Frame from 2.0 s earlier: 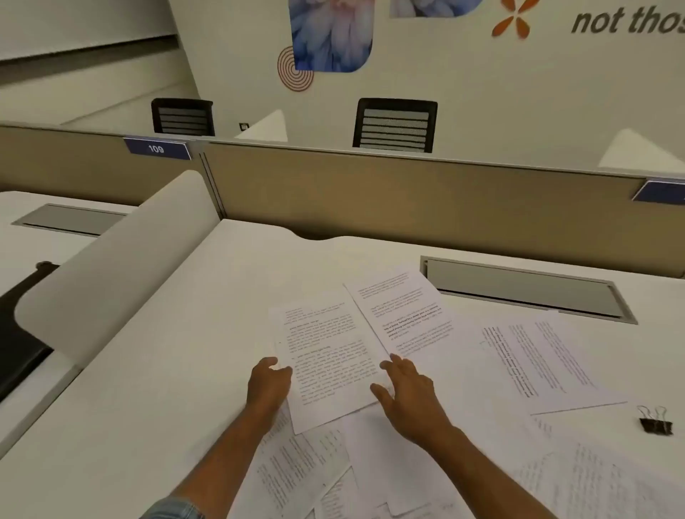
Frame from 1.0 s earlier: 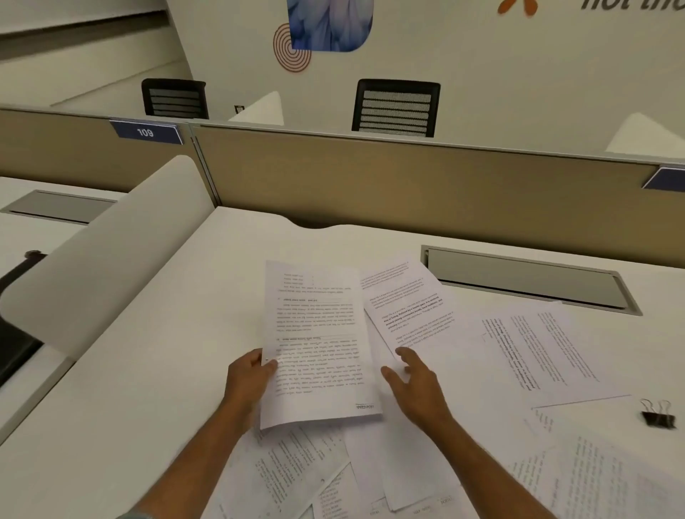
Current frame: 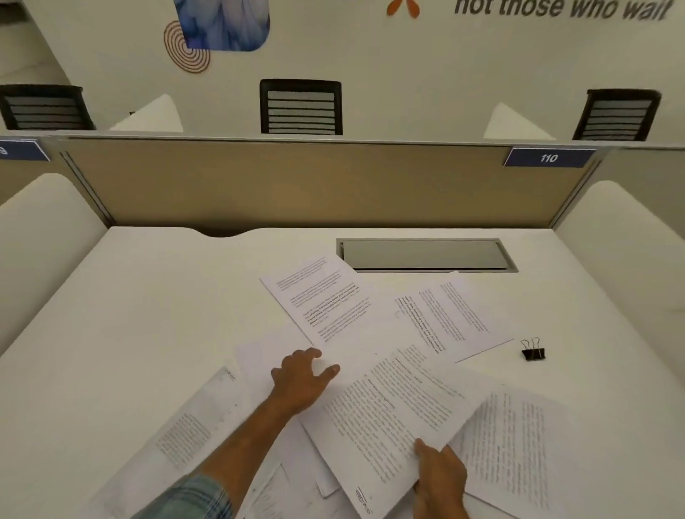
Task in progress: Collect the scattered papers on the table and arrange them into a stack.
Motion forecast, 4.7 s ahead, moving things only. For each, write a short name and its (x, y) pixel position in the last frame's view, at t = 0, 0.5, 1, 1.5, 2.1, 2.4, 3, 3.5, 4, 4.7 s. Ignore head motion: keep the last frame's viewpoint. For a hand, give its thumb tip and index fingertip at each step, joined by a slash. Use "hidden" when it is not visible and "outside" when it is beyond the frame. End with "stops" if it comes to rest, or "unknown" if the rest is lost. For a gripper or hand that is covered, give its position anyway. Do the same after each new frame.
printed sheet growing into a paper stack: (391, 412) (373, 404) (361, 382) (354, 377) (317, 351) (324, 350) (381, 383) (408, 404) (393, 420) (325, 447)
densely printed sheet: (508, 444) (508, 444) (508, 444) (508, 444) (485, 447) (490, 448) (561, 469) (518, 409) hidden hidden
left hand: (337, 363)/(320, 352) (338, 370)/(323, 365) (309, 363)/(315, 357) (320, 388)/(322, 374) (289, 377)/(287, 357) (297, 380)/(294, 358) (352, 408)/(350, 381) (371, 421)/(369, 402) (342, 425)/(341, 409) (298, 464)/(300, 429)
right hand: (413, 447)/(417, 439) (395, 436)/(397, 427) (401, 408)/(423, 411) (386, 399)/(382, 385) (497, 426)/(516, 384) (509, 436)/(518, 412) (598, 459)/(581, 449) (484, 444)/(470, 419) (454, 426)/(433, 422) (358, 467)/(353, 449)

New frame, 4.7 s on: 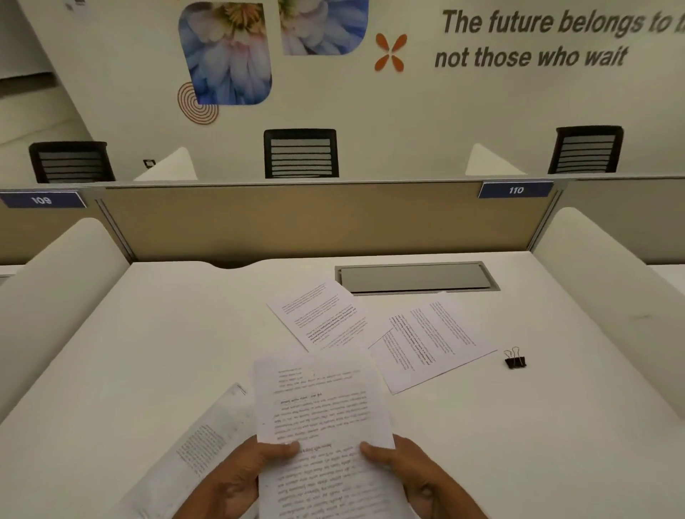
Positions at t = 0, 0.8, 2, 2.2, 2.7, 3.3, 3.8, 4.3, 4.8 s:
printed sheet growing into a paper stack: (326, 444) (336, 399) (338, 332) (355, 331) (352, 348) (346, 357) (330, 366) (249, 342) (237, 358)
sheet with bold paragraph: (426, 342) (425, 338) (460, 317) (460, 319) (425, 353) (411, 348) hidden hidden hidden
left hand: (304, 457)/(305, 430) (310, 401)/(307, 385) (315, 330)/(309, 316) (331, 326)/(324, 311) (323, 342)/(323, 331) (308, 352)/(309, 344) (304, 365)/(300, 352) (233, 351)/(221, 335) (219, 368)/(215, 357)
right hand: (355, 459)/(352, 447) (449, 351)/(468, 336) (513, 304)/(515, 296) (501, 285)/(498, 275) (422, 298)/(420, 290) (374, 319)/(366, 319) (345, 338)/(339, 334) (364, 332)/(386, 314) (360, 336)/(379, 319)

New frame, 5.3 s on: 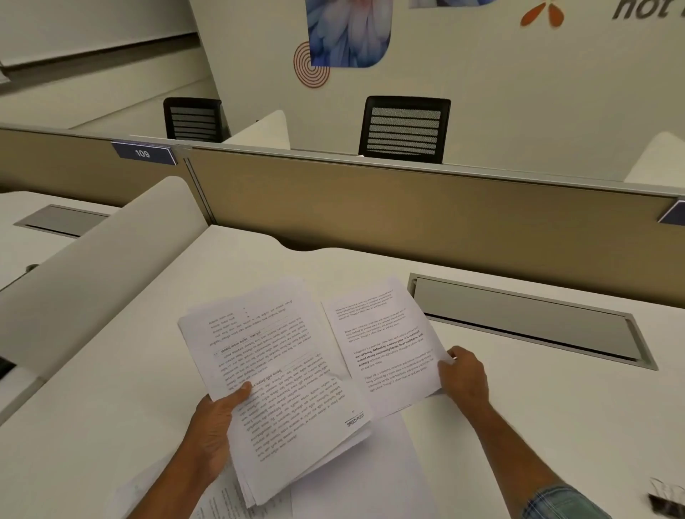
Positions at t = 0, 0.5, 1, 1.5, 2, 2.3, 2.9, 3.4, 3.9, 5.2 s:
printed sheet growing into a paper stack: (276, 385) (290, 412) (290, 423) (285, 402) (277, 390) (296, 395) (284, 424) (281, 468) (191, 401) (204, 510)
sheet with bold paragraph: (385, 346) (389, 338) (294, 407) hidden hidden hidden hidden hidden hidden hidden
hole-punched printed sheet: hidden hidden (385, 343) (383, 346) (381, 344) (366, 343) (339, 358) hidden hidden hidden
blank white sheet: (364, 476) (364, 476) (364, 476) (364, 476) (364, 476) (364, 476) (364, 476) (364, 476) (343, 450) hidden
left hand: (252, 388)/(249, 374) (263, 405)/(265, 397) (246, 392)/(258, 396) (250, 395)/(252, 387) (243, 387)/(248, 375) (261, 392)/(269, 380) (251, 424)/(256, 407) (253, 464)/(259, 436) (171, 421)/(177, 399) (169, 502)/(186, 469)
right hand: (449, 366)/(446, 370) (450, 376)/(448, 372) (373, 418)/(365, 416) (410, 372)/(448, 352) (424, 360)/(432, 361) (407, 378)/(402, 369) (356, 444)/(353, 433) (298, 465)/(296, 444) (370, 470)/(411, 429) (259, 487)/(259, 475)

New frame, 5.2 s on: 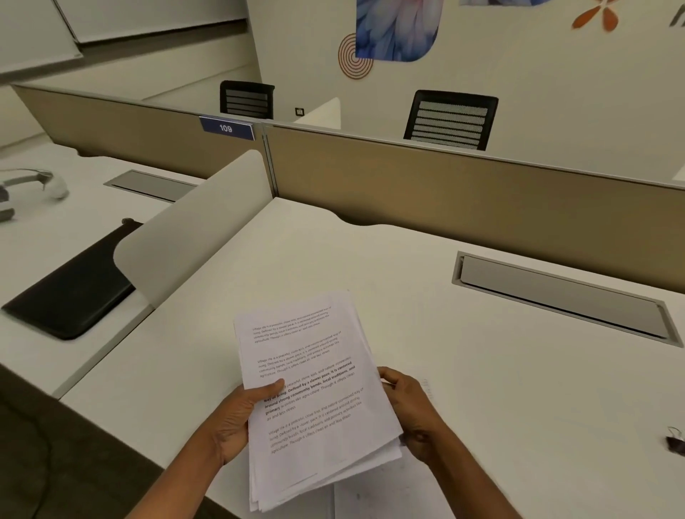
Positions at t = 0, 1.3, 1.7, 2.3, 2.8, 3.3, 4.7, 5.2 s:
printed sheet growing into a paper stack: (314, 396) (260, 360) (330, 371) (400, 398) (379, 396) (344, 373) (397, 418) (409, 432)
greyish printed sheet: hidden (359, 363) (422, 397) hidden hidden hidden hidden hidden
faintly printed form sheet: (385, 487) (385, 487) (385, 487) (385, 487) (385, 487) (395, 498) (470, 407) hidden
left hand: (285, 389)/(290, 372) (228, 353)/(241, 341) (299, 346)/(311, 346) (360, 367)/(361, 355) (340, 382)/(338, 361) (311, 360)/(312, 341) (351, 395)/(353, 382) (365, 404)/(366, 383)
right hand: (360, 380)/(357, 374) (389, 375)/(382, 373) (448, 365)/(440, 364) (459, 392)/(445, 382) (462, 387)/(449, 400) (426, 500)/(460, 472) (480, 465)/(476, 451) (469, 452)/(452, 437)

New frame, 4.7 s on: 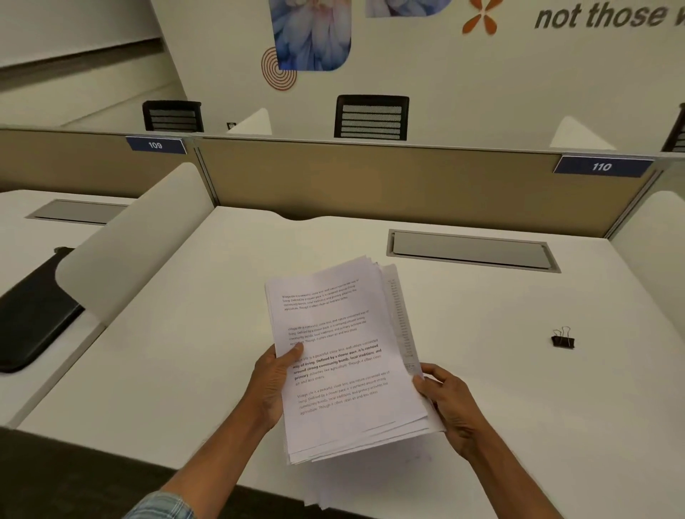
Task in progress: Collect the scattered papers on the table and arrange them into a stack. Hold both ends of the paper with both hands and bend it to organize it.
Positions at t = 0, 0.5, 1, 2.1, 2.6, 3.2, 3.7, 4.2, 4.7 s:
printed sheet growing into a paper stack: (345, 358) (353, 363) (343, 359) (243, 364) (245, 370) (259, 387) (311, 366) (368, 356) (418, 348)
sheet with printed table: (364, 473) (364, 473) (364, 473) (355, 410) (358, 411) (371, 366) (394, 355) (448, 363) hidden
left hand: (304, 348)/(306, 340) (315, 350)/(315, 335) (312, 363)/(313, 347) (220, 374)/(224, 354) (217, 379)/(225, 360) (230, 396)/(244, 377) (278, 369)/(285, 356) (336, 356)/(337, 337) (388, 331)/(384, 321)
right hand: (412, 377)/(408, 368) (396, 363)/(387, 359) (382, 365)/(375, 355) (383, 439)/(409, 407) (381, 439)/(407, 412) (410, 401)/(410, 385) (414, 401)/(411, 382) (445, 371)/(429, 365) (452, 360)/(444, 347)

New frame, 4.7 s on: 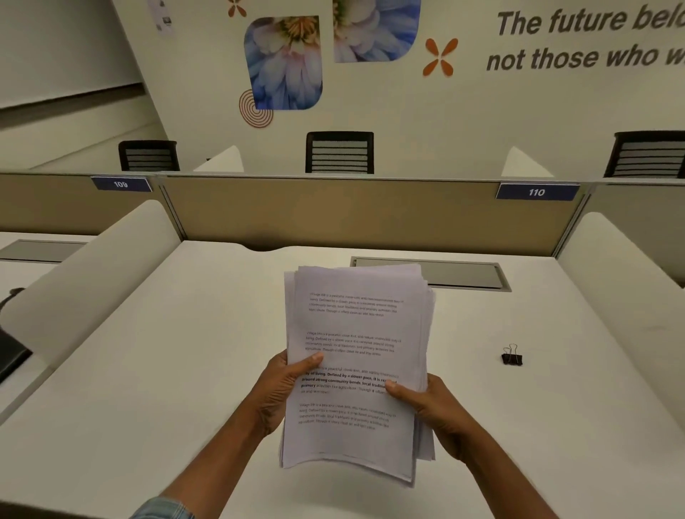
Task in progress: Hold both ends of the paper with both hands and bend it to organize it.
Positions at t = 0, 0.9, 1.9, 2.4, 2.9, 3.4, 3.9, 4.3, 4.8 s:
printed sheet growing into a paper stack: (355, 372) (336, 338) (343, 349) (341, 346) (323, 324) (337, 327) (338, 328) (340, 351) (340, 341)
left hand: (324, 357)/(325, 348) (315, 337)/(311, 317) (320, 348)/(317, 331) (318, 337)/(314, 321) (295, 333)/(297, 321) (290, 338)/(287, 324) (282, 334)/(282, 317) (287, 349)/(288, 332) (289, 339)/(287, 323)
right hand: (384, 383)/(382, 370) (360, 349)/(364, 332) (364, 366)/(363, 357) (362, 355)/(362, 340) (384, 356)/(382, 349) (377, 340)/(379, 328) (382, 338)/(383, 323) (380, 351)/(383, 338) (378, 349)/(384, 336)

